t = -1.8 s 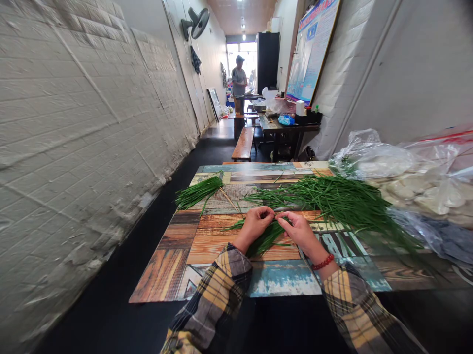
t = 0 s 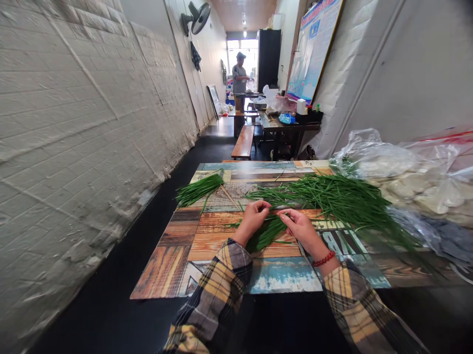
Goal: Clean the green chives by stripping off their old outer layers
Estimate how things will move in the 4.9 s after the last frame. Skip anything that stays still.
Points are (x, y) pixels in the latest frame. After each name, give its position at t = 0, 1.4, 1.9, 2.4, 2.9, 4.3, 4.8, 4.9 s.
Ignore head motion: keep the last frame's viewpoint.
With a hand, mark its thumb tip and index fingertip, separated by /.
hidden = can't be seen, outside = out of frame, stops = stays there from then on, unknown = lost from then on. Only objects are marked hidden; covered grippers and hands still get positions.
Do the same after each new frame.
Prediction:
left hand: (268, 211)/(271, 210) (275, 213)/(277, 215) (275, 212)/(276, 215) (274, 213)/(275, 216) (278, 216)/(279, 220) (259, 210)/(261, 212) (263, 212)/(270, 209) (266, 211)/(270, 211)

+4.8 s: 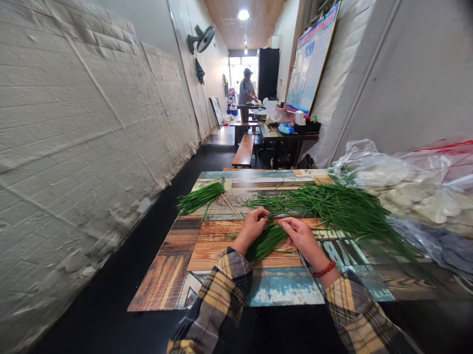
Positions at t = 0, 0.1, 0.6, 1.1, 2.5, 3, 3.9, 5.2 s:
left hand: (265, 221)/(271, 218) (267, 220)/(271, 220) (274, 220)/(273, 225) (275, 221)/(276, 223) (275, 223)/(275, 225) (277, 226)/(279, 230) (274, 223)/(277, 225) (272, 222)/(276, 225)

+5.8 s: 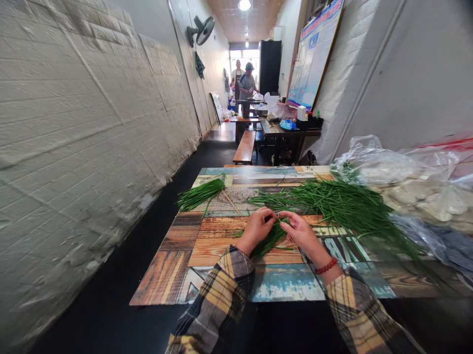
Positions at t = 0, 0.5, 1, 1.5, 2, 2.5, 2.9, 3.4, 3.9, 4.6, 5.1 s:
bunch of green chives on a skewer: (270, 239) (270, 235) (271, 236) (270, 236) (276, 251) (274, 253) (271, 253) (266, 247) stops
left hand: (273, 218)/(277, 221) (258, 210)/(262, 207) (266, 219)/(269, 220) (272, 209)/(272, 212) (251, 199)/(251, 195) (271, 232)/(271, 229) (264, 227)/(266, 229) (259, 217)/(262, 218) (261, 221)/(263, 217) (260, 215)/(262, 213) (261, 217)/(262, 211)
right hand: (280, 223)/(279, 215) (282, 222)/(282, 217) (282, 222)/(282, 218) (284, 221)/(281, 220) (293, 237)/(291, 234) (291, 237)/(291, 238) (288, 235)/(288, 236) (282, 233)/(282, 233) (285, 232)/(285, 231) stops

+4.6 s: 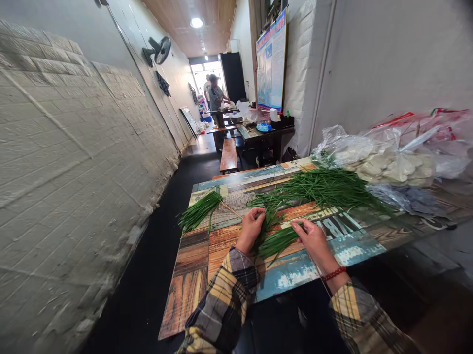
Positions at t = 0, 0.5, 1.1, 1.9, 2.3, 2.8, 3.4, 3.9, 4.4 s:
bunch of green chives on a skewer: (278, 241) (279, 241) (277, 243) (279, 238) (271, 222) (277, 218) (275, 233) (279, 235) (278, 237)
left hand: (265, 215)/(266, 213) (266, 216)/(265, 211) (260, 221)/(267, 211) (261, 210)/(261, 213) (271, 205)/(268, 212) (275, 208)/(273, 214) (284, 215)/(283, 223) (274, 210)/(275, 212) (276, 209)/(279, 211)
right hand: (293, 223)/(291, 224) (293, 224)/(291, 225) (290, 226)/(287, 227) (290, 213)/(286, 216) (284, 201)/(280, 203) (287, 197)/(285, 199) (283, 206)/(280, 208) (285, 207)/(282, 209) (282, 210)/(280, 212)

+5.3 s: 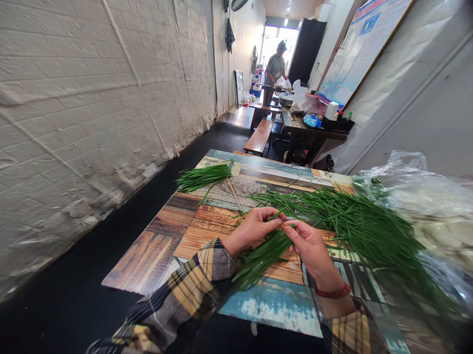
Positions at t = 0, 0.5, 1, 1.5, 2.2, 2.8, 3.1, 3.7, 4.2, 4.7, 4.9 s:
bunch of green chives on a skewer: (265, 256) (269, 251) (268, 250) (268, 249) (267, 248) (270, 245) (266, 249) stops
left hand: (284, 222)/(285, 224) (271, 211)/(269, 205) (277, 216)/(278, 223) (283, 220)/(282, 224) (278, 226)/(281, 225) (277, 216)/(276, 219) (280, 219)/(279, 223) stops
right hand: (286, 228)/(281, 228) (292, 225)/(287, 225) (289, 225)/(285, 225) (289, 224)/(284, 224) (290, 223)/(285, 222) (293, 222)/(288, 220) (286, 224)/(280, 224) stops

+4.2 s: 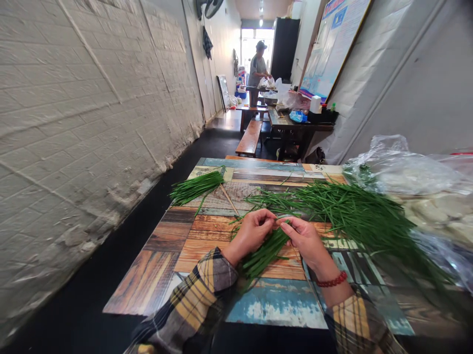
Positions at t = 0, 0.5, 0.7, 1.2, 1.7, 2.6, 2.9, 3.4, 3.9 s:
right hand: (280, 224)/(276, 225) (281, 224)/(276, 224) (281, 224)/(276, 224) (281, 224)/(276, 223) (280, 225)/(276, 225) (281, 226)/(275, 225) (281, 226)/(276, 226) (280, 225)/(280, 219) (291, 217)/(283, 219)

